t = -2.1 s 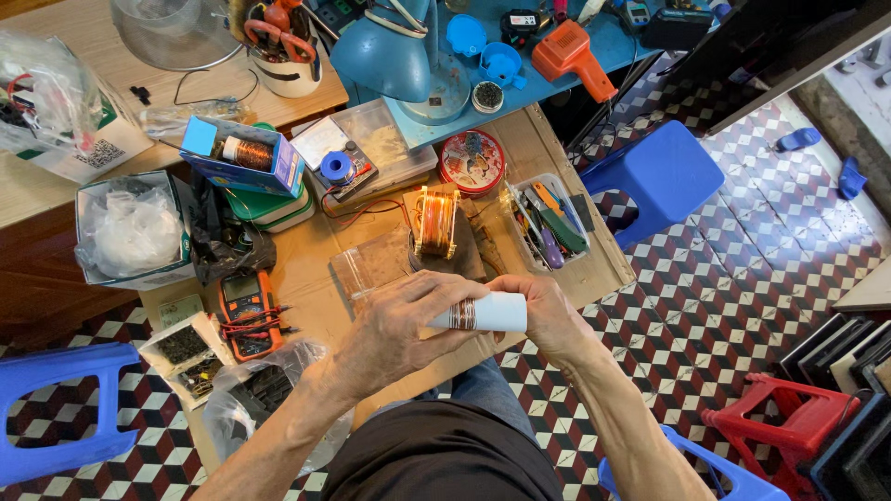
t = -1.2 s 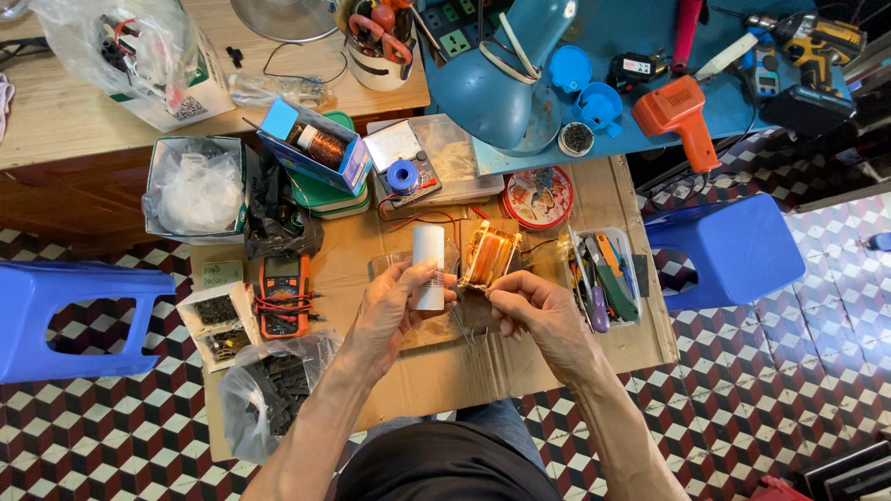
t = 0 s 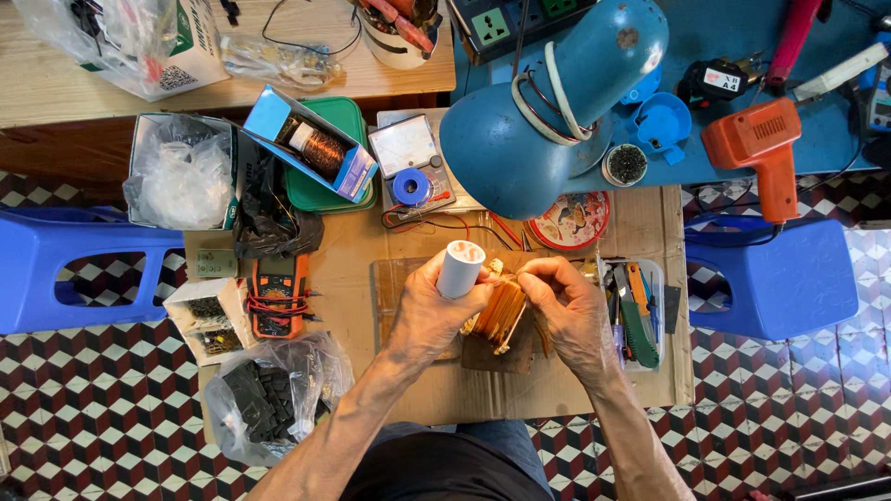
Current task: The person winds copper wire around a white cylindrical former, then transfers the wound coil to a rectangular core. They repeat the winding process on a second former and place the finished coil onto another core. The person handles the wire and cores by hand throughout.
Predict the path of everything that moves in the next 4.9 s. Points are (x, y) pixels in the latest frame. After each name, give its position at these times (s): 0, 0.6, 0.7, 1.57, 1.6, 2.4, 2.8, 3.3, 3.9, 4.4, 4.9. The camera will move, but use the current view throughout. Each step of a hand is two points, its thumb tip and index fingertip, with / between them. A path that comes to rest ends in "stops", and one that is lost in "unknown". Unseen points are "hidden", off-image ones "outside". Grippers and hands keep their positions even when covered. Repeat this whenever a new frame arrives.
white cylindrical former: (458, 271) (458, 248) (464, 249) (451, 237) (451, 237) (483, 261) (457, 254) (458, 258) (461, 267) (463, 269) (451, 261)
thin copper wire: (504, 276) (498, 253) (501, 250) (492, 254) (492, 254) (515, 255) (500, 257) (496, 263) (489, 273) stops
left hand: (491, 286)/(485, 270) (482, 255)/(472, 243) (481, 258)/(471, 243) (484, 251)/(474, 244) (484, 251)/(473, 244) (496, 280)/(490, 252) (477, 261)/(467, 243) (479, 267)/(475, 250) (479, 283)/(470, 249) (480, 285)/(476, 255) (473, 272)/(468, 256)
right hand: (525, 280)/(521, 277) (515, 264)/(513, 251) (514, 261)/(512, 248) (511, 250)/(502, 259) (511, 250)/(502, 259) (508, 262)/(506, 264) (516, 255)/(510, 267) (509, 271)/(511, 270) (499, 281)/(500, 274) (491, 280)/(500, 272) (498, 285)/(501, 273)

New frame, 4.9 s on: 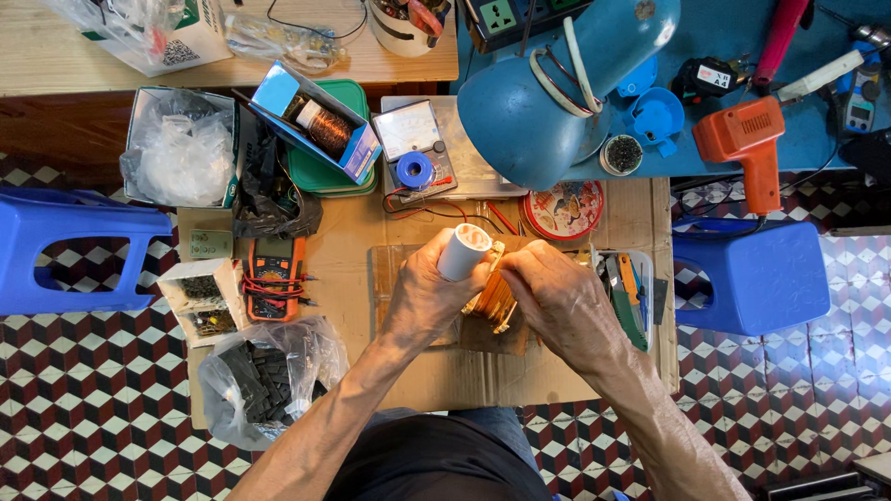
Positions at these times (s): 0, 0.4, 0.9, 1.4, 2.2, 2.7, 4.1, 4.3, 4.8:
white cylindrical former: (462, 253) (465, 257) (467, 262) (460, 255) (424, 238) (433, 261) (462, 255) (476, 277) (496, 351)
thin copper wire: (496, 264) (494, 265) (494, 269) (485, 272) (474, 271) (468, 276) (472, 284) (475, 286) (490, 330)
left hand: (483, 265)/(479, 249) (484, 273)/(483, 256) (484, 278)/(479, 248) (482, 267)/(475, 252) (459, 243)/(446, 241) (455, 238)/(454, 248) (430, 245)/(455, 247) (439, 257)/(462, 264) (461, 345)/(485, 314)
right hand: (506, 276)/(509, 265) (504, 276)/(508, 263) (500, 276)/(501, 263) (497, 289)/(495, 278) (499, 282)/(498, 281) (494, 287)/(494, 279) (496, 310)/(488, 307) (501, 305)/(492, 304) (511, 289)/(509, 281)

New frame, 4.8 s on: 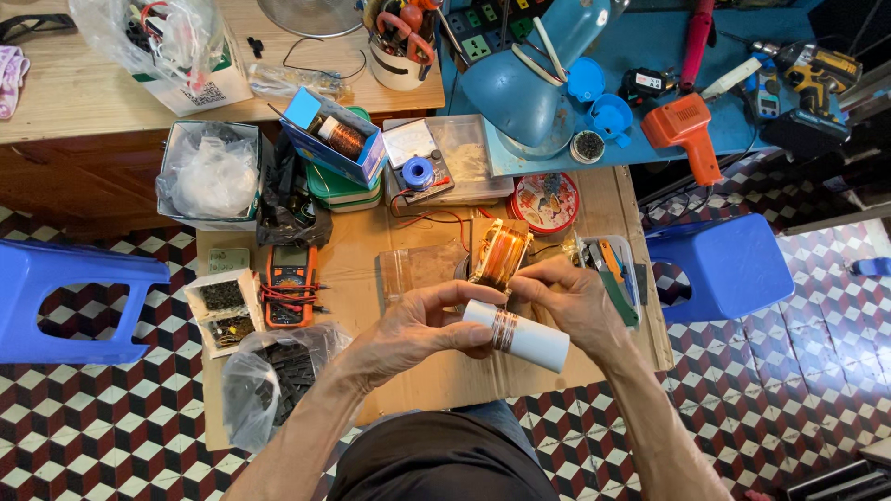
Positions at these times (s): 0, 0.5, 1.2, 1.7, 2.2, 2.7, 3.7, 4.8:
white cylindrical former: (515, 335) (500, 283) (506, 318) (502, 360) (477, 311) (478, 298) (491, 307) (486, 294)
thin copper wire: (504, 323) (497, 289) (488, 314) (494, 351) (472, 310) (473, 301) (486, 308) (477, 302)
left hand: (482, 331)/(499, 303) (483, 298)/(481, 268) (464, 307)/(485, 291) (471, 347)/(482, 329) (462, 309)/(462, 285) (465, 294)/(457, 277) (474, 301)/(466, 282) (463, 289)/(458, 271)
right hand: (518, 285)/(515, 279) (518, 322)/(519, 323) (504, 328)/(498, 329) (536, 307)/(526, 309) (520, 324)/(511, 330) (508, 372)/(502, 368) (522, 350)/(522, 342) (490, 358)/(489, 353)

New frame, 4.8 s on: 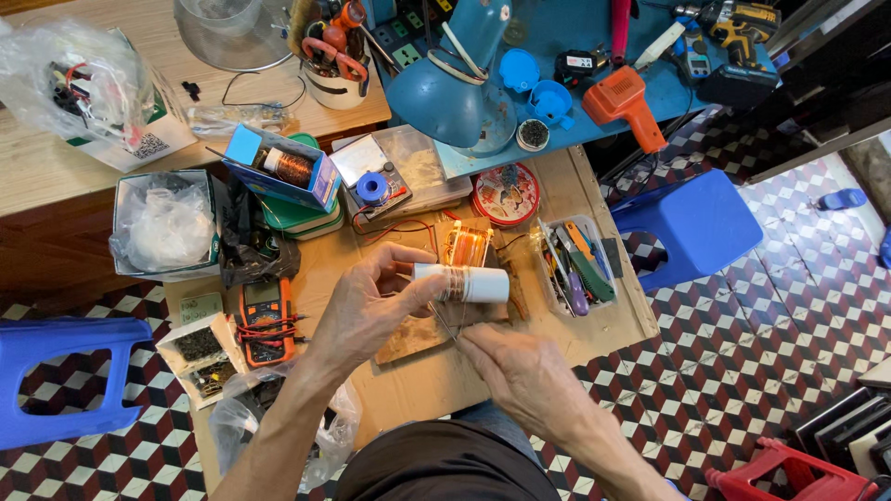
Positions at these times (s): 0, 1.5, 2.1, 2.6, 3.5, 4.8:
white cylindrical former: (461, 284) (440, 272) (428, 301) (443, 315) (433, 302) (373, 282)
thin copper wire: (454, 294) (459, 294) (420, 304) (451, 315) (502, 322) (423, 272)
left hand: (436, 283)/(430, 267) (428, 277)/(436, 270) (396, 277)/(427, 300) (449, 319)/(452, 304) (430, 309)/(437, 295) (364, 278)/(374, 281)
right hand: (476, 347)/(475, 343) (477, 323)/(470, 332) (476, 260)/(477, 268) (485, 323)/(487, 319) (590, 320)/(572, 312) (481, 252)/(472, 244)

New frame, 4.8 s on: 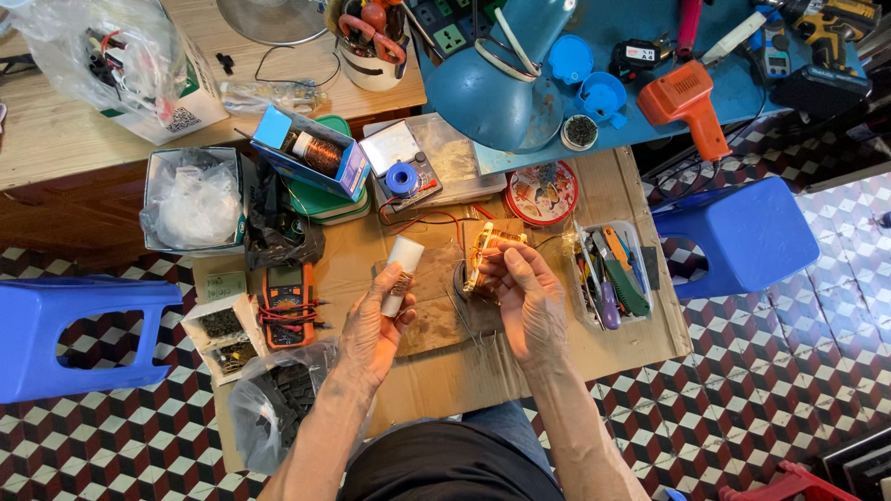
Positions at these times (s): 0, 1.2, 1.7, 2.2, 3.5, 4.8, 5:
right hand: (516, 255)/(506, 245) (528, 256)/(516, 245) (532, 256)/(518, 247) (528, 263)/(512, 257) (544, 264)/(532, 259) (524, 278)/(511, 291) (523, 295)/(521, 317)

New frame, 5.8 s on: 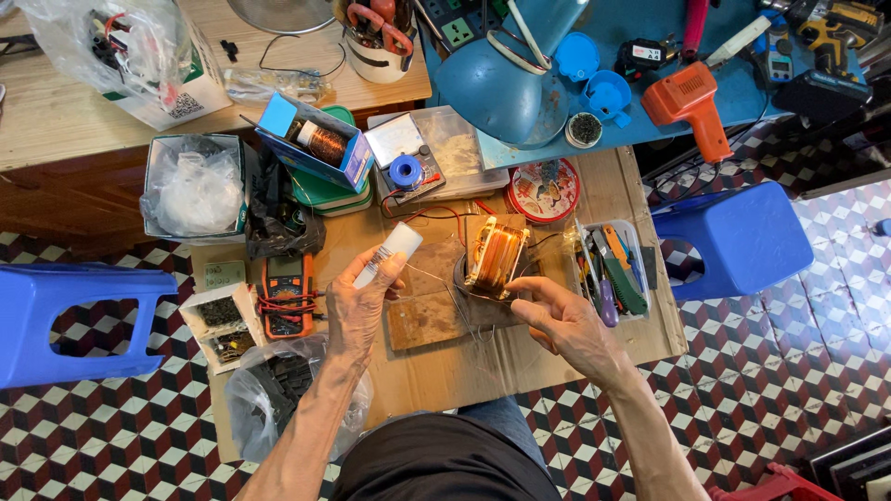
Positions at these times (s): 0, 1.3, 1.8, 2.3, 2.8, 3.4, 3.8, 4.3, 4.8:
white cylindrical former: (388, 257) (404, 264) (446, 273) (480, 307) (494, 315) (497, 320) (486, 303) (484, 306) (453, 295)
thin copper wire: (445, 283) (395, 267) (461, 312) (477, 306) (491, 318) (492, 328) (487, 320) (492, 328) (487, 320)
left hand: (399, 262)/(394, 251) (415, 274)/(408, 259) (439, 269)/(446, 259) (490, 320)/(475, 285) (496, 344)/(488, 293) (475, 314)/(499, 317) (478, 301)/(493, 310) (482, 313)/(487, 310) (431, 290)/(461, 289)
right hand: (519, 306)/(510, 292) (624, 310)/(634, 284) (490, 334)/(480, 339) (498, 317)/(506, 311) (518, 340)/(516, 336) (510, 338)/(506, 341) (501, 320)/(492, 327) (510, 335)/(507, 339) (544, 333)/(534, 345)

